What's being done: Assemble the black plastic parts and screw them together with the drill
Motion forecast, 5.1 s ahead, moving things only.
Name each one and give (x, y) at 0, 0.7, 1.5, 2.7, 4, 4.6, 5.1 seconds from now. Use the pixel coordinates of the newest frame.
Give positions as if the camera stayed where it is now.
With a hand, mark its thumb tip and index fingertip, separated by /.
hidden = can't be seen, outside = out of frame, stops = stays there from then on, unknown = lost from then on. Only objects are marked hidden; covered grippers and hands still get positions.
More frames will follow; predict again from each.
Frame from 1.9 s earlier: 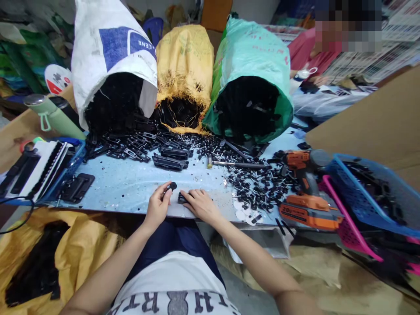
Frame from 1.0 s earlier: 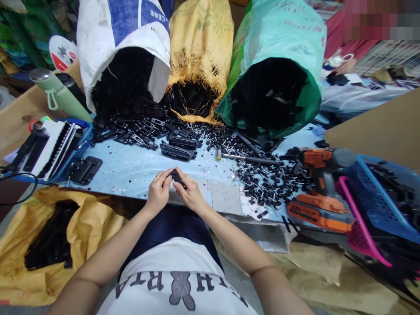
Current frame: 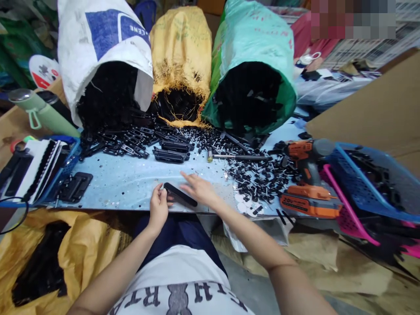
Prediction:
black plastic channel housing: (180, 194) (172, 192) (172, 194) (185, 192) (188, 193) (199, 228) (170, 207)
long black plastic strip: hidden (201, 200) (201, 198) (216, 199) (208, 199) (217, 233) (189, 207)
left hand: (165, 191)/(162, 181) (184, 196)/(188, 187) (196, 205)/(191, 189) (171, 192)/(166, 190) (181, 206)/(185, 194) (193, 222)/(186, 219) (168, 198)/(165, 208)
right hand: (184, 183)/(184, 170) (205, 200)/(207, 195) (201, 201)/(204, 196) (220, 156)/(218, 153) (205, 203)/(199, 192) (217, 231)/(220, 220) (186, 200)/(194, 206)

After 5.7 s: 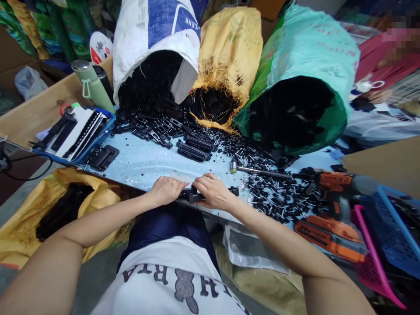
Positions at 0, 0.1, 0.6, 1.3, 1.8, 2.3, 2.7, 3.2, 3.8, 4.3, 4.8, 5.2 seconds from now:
black plastic channel housing: (186, 193) (187, 197) (209, 226) hidden hidden hidden hidden hidden hidden hidden hidden hidden
long black plastic strip: (211, 195) (205, 203) (224, 236) hidden hidden hidden hidden hidden hidden hidden hidden hidden
black plastic channel housing: hidden hidden hidden hidden (212, 190) (208, 192) (209, 188) (208, 189) (199, 187) (192, 187) (189, 191) (188, 190)
short black plastic link: hidden hidden hidden hidden (181, 153) (193, 183) (201, 182) hidden hidden hidden hidden hidden
long black plastic strip: hidden hidden hidden hidden hidden hidden hidden hidden (249, 181) (233, 186) (219, 205) (221, 201)
left hand: (187, 184)/(180, 192) (186, 187)/(178, 194) (203, 237)/(215, 211) (177, 132)/(179, 123) (180, 157)/(183, 151) (195, 186)/(200, 178) (202, 186)/(206, 175) (196, 192)/(207, 182) (203, 191)/(211, 189) (204, 193)/(207, 187) (209, 208)/(209, 192) (206, 205)/(206, 192)
right hand: (193, 206)/(195, 190) (200, 212)/(206, 196) (216, 193)/(206, 183) (219, 108)/(223, 106) (229, 185)/(227, 177) (209, 183)/(205, 171) (210, 190)/(209, 173) (257, 154)/(258, 146) (250, 173)/(243, 169) (233, 194)/(234, 192) (216, 209)/(219, 205) (218, 205)/(220, 201)

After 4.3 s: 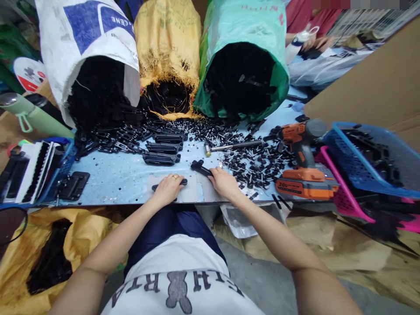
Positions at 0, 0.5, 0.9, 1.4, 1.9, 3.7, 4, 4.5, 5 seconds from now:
black plastic channel housing: (170, 185) (167, 190) (165, 189) (183, 188) (183, 188) (191, 223) hidden hidden hidden
long black plastic strip: (204, 171) (195, 194) (192, 190) (206, 195) (213, 193) (207, 224) hidden hidden hidden
black plastic channel housing: hidden hidden hidden hidden hidden hidden hidden (166, 112) (197, 175)
left hand: (182, 187)/(184, 180) (189, 200)/(185, 184) (184, 198)/(182, 186) (193, 145)/(196, 144) (184, 154)/(186, 153) (179, 200)/(180, 192) (168, 180)/(170, 170) (108, 136)/(108, 133) (119, 148)/(115, 143)
right hand: (208, 179)/(210, 176) (195, 198)/(199, 193) (193, 194)/(196, 189) (207, 199)/(209, 193) (216, 145)/(215, 144) (160, 198)/(160, 197) (164, 129)/(164, 128) (164, 117)/(169, 110) (208, 168)/(205, 163)

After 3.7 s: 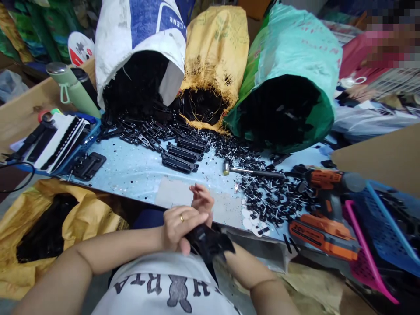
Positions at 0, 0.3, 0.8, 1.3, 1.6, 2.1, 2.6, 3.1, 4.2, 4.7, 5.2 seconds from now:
black plastic channel housing: hidden hidden (195, 116) (214, 189) (210, 191) (205, 197) (201, 195) (196, 184) hidden (230, 201) (223, 220)
short black plastic link: hidden hidden hidden (139, 135) (182, 182) (195, 192) (192, 193) (189, 194) outside hidden hidden
left hand: (192, 210)/(194, 202) (184, 185)/(187, 176) (137, 125)/(136, 122) (148, 142)/(145, 136) (183, 189)/(184, 184) (194, 197)/(200, 185) (215, 197)/(206, 179) (192, 200)/(194, 185) outside unknown
right hand: (175, 203)/(173, 201) (192, 133)/(192, 132) (192, 120)/(199, 115) (229, 186)/(226, 179) (211, 180)/(220, 171) (204, 191)/(199, 177) (197, 201)/(202, 182) (202, 189)/(202, 173) unknown

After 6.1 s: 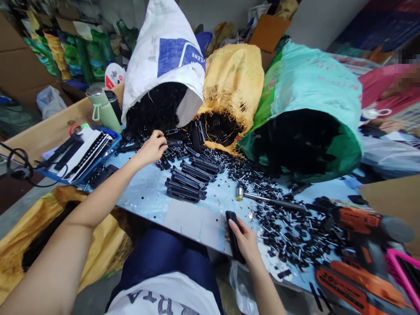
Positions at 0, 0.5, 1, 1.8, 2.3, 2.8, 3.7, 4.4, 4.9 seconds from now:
black plastic channel housing: (235, 235) (215, 221) (214, 216) (212, 218) (212, 230) (195, 214) (196, 219) (197, 219) (215, 220)
short black plastic link: (171, 143) (202, 211) (204, 211) (198, 217) hidden hidden hidden hidden hidden
long black plastic strip: hidden hidden hidden hidden hidden hidden (220, 237) (221, 230) (237, 239)
left hand: (167, 147)/(167, 147) (204, 216)/(209, 205) (204, 218)/(210, 205) (200, 226)/(208, 211) (201, 224)/(210, 222) (189, 213)/(192, 211) (213, 235)/(214, 220) (216, 237)/(214, 218) (239, 177)/(238, 178)
right hand: (229, 221)/(228, 216) (216, 211)/(213, 198) (210, 223)/(211, 202) (213, 228)/(213, 208) (272, 169)/(282, 165) (242, 215)/(237, 213) (220, 243)/(224, 237) (226, 235)/(228, 229) (247, 226)/(245, 221)

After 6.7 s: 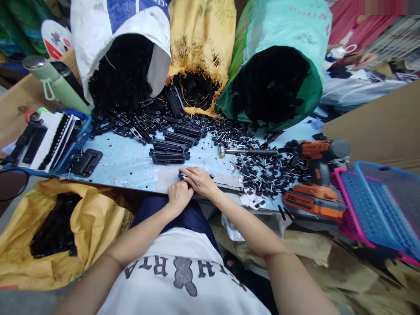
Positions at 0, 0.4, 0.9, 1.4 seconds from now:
black plastic channel housing: (195, 176) (194, 178) (202, 181) (196, 240)
long black plastic strip: (224, 188) (224, 188) (219, 187) (211, 253)
right hand: (186, 179)/(179, 168) (188, 180)/(180, 171) (215, 190)/(228, 190) (198, 201)/(186, 185)

